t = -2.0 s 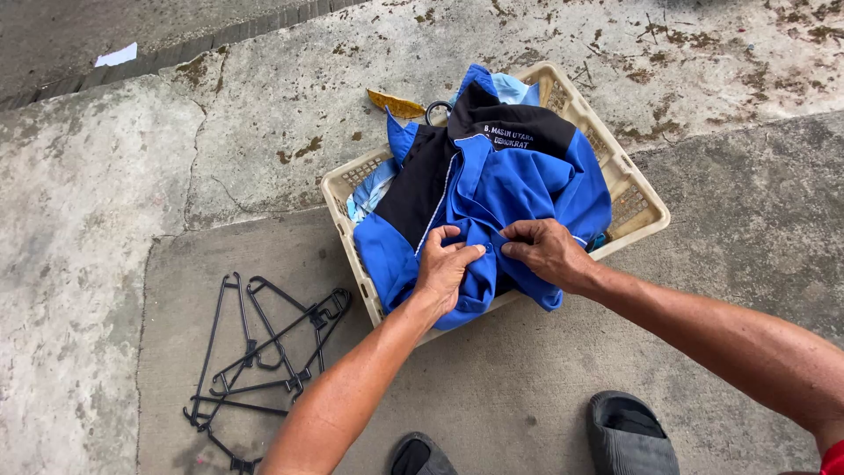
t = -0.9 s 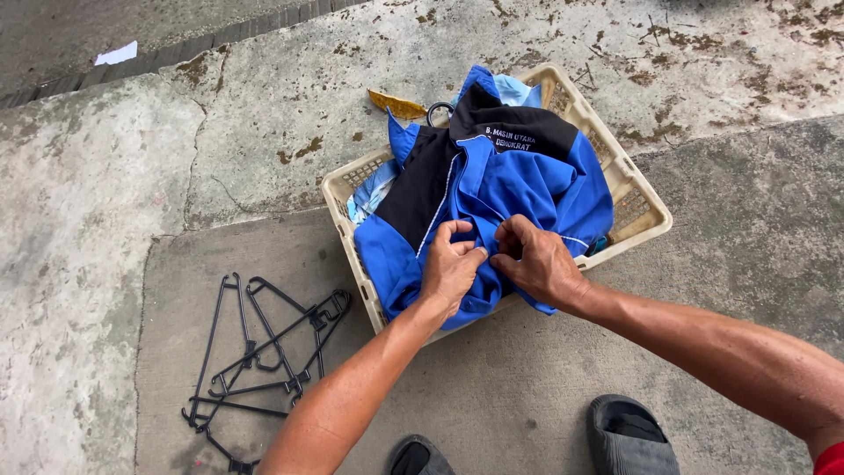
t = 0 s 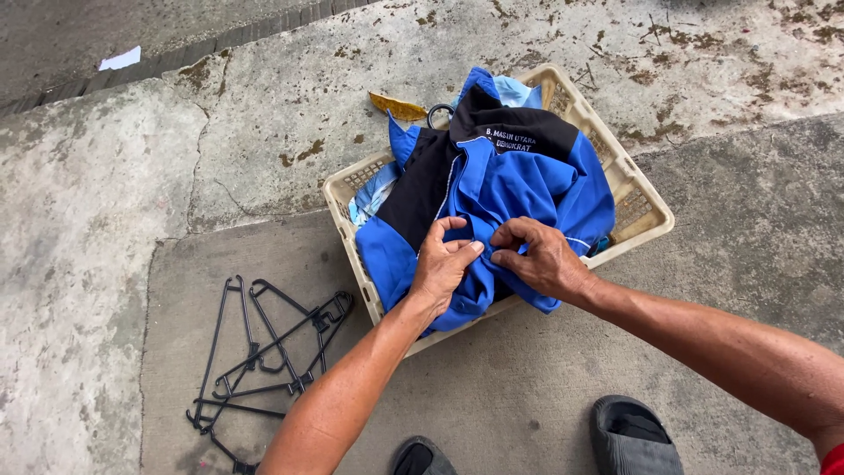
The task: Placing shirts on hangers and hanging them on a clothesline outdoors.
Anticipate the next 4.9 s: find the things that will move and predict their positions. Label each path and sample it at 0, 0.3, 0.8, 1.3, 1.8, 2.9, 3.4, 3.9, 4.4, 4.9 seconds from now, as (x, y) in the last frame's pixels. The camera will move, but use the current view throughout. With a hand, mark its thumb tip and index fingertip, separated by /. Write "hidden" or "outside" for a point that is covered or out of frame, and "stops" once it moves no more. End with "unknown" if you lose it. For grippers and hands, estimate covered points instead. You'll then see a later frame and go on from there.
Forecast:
right hand: (494, 259)/(494, 246) (498, 250)/(498, 244) (508, 244)/(505, 235) (504, 244)/(507, 235) (506, 247)/(507, 238) (494, 266)/(493, 240) (497, 260)/(498, 242) (499, 254)/(500, 245) (495, 249)/(494, 242) (489, 243)/(492, 234)

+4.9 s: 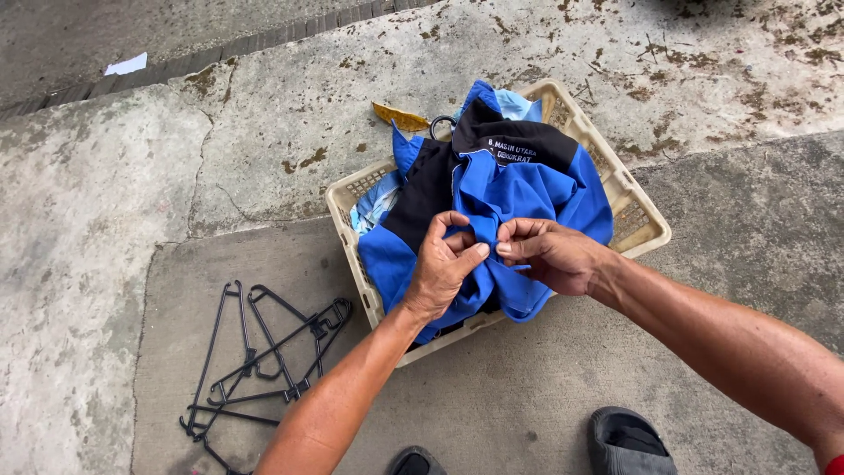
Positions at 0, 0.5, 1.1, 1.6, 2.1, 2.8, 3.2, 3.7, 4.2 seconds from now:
blue and black shirt on a black hanger: (488, 211) (490, 211) (479, 213) (474, 209) (486, 209) (483, 222) stops
left hand: (488, 247)/(469, 220) (458, 194)/(429, 177) (470, 234)/(458, 219) (399, 192)/(402, 177) (488, 196)/(466, 147) (440, 190)/(427, 173) (463, 219)/(458, 186) (462, 209)/(444, 175) (461, 211)/(436, 184)
right hand: (495, 252)/(498, 243) (484, 270)/(480, 242) (457, 158)/(485, 169) (466, 207)/(465, 181) (511, 149)/(504, 131) (487, 204)/(486, 133) (490, 200)/(478, 150) (485, 208)/(480, 150) (485, 213)/(476, 168)

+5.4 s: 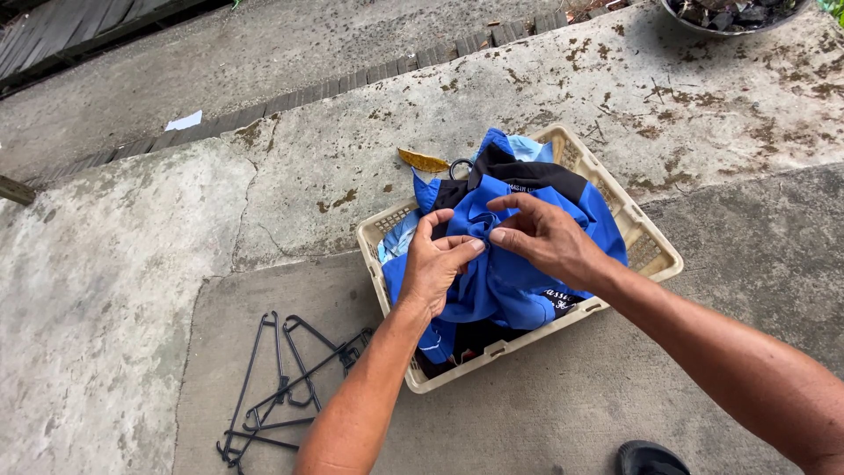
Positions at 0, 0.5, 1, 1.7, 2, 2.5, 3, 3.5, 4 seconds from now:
left hand: (477, 246)/(448, 216) (481, 234)/(453, 207) (485, 287)/(480, 239) (458, 227)/(464, 217) (500, 245)/(484, 224) (471, 228)/(470, 211) (489, 233)/(479, 223) (487, 241)/(486, 221) (480, 235)/(476, 220)
right hand: (496, 237)/(491, 208) (496, 241)/(491, 198) (514, 227)/(511, 209) (517, 219)/(516, 203) (506, 225)/(507, 209) (503, 226)/(502, 182) (494, 234)/(496, 193) (501, 237)/(508, 230) (506, 229)/(504, 221)

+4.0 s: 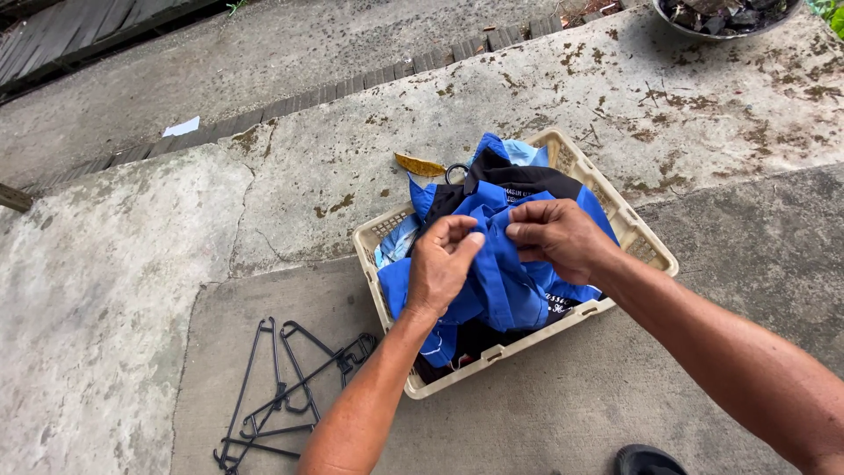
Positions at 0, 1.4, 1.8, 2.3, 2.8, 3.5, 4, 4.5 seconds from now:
left hand: (479, 237)/(475, 223) (486, 244)/(485, 234) (489, 251)/(487, 232) (482, 244)/(479, 230) (483, 243)/(476, 224) (481, 250)/(465, 229) (481, 256)/(473, 221) (489, 260)/(469, 212)
right hand: (505, 231)/(503, 223) (498, 242)/(506, 225) (496, 242)/(494, 240) (506, 240)/(502, 230) (505, 245)/(501, 235) (507, 245)/(497, 240) (499, 258)/(495, 249) (493, 263)/(494, 248)

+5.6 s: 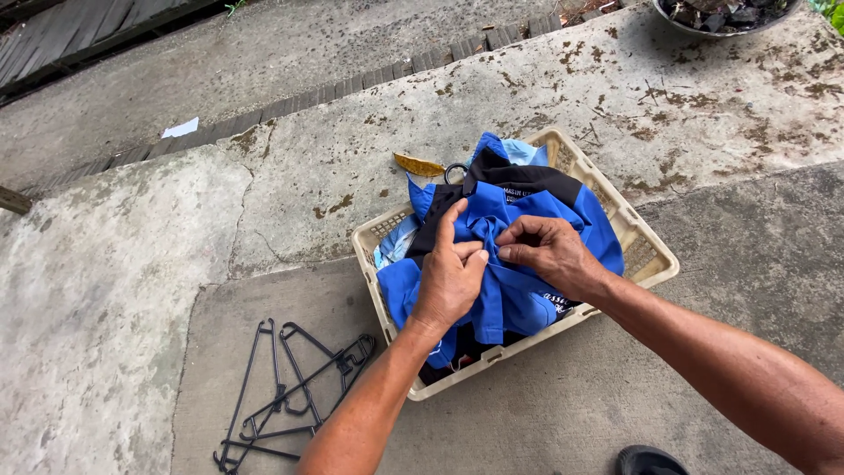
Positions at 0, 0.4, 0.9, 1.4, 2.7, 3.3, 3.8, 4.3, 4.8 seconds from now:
blue and black shirt on a black hanger: (494, 248) (490, 248) (489, 247) (492, 249) (499, 279) (492, 277) (490, 259) (487, 250) (483, 254)
left hand: (481, 260)/(464, 206) (474, 257)/(465, 216) (474, 253)/(463, 233) (482, 253)/(463, 231) (434, 263)/(428, 252) (424, 243)/(423, 233) (377, 182)/(393, 188) (410, 182)/(420, 157) (383, 199)/(350, 133)
right hand: (495, 255)/(497, 246) (492, 263)/(494, 254) (493, 256)/(492, 249) (503, 254)/(505, 246) (576, 295)/(566, 290) (538, 220)/(548, 172) (540, 180)/(537, 170) (570, 175)/(565, 167) (568, 161)/(561, 153)

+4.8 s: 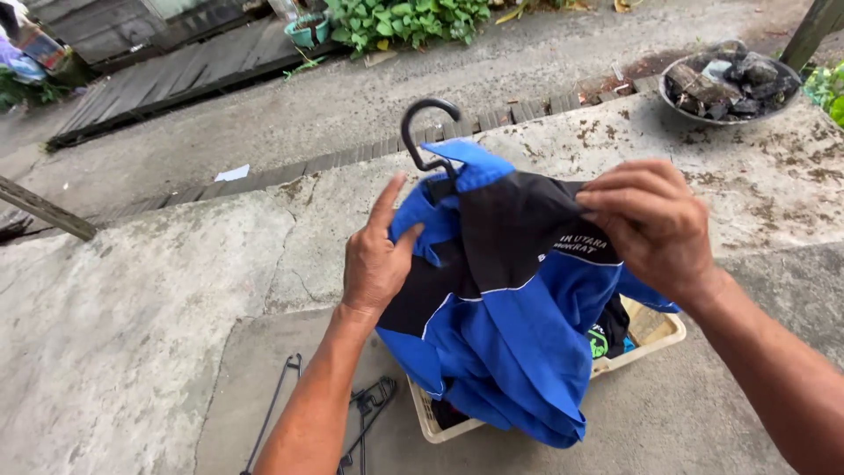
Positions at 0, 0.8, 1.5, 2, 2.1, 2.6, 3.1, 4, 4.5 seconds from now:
blue and black shirt on a black hanger: (508, 288) (507, 287) (524, 267) (538, 264) (531, 274) (505, 268) (499, 263) (495, 247) (481, 64)
left hand: (418, 233)/(397, 174) (416, 214)/(424, 179) (338, 247)/(343, 238) (425, 252)/(381, 167) (411, 230)/(407, 222) (390, 205)/(395, 195) (364, 206)/(374, 183) (321, 183)/(309, 136) (275, 43)/(316, 64)
right hand: (587, 210)/(581, 203) (601, 209)/(586, 196) (685, 154)/(660, 123) (642, 156)/(616, 121) (622, 159)/(605, 125) (594, 106)/(588, 91) (607, 132)/(610, 41) (643, 132)/(641, 121) outside

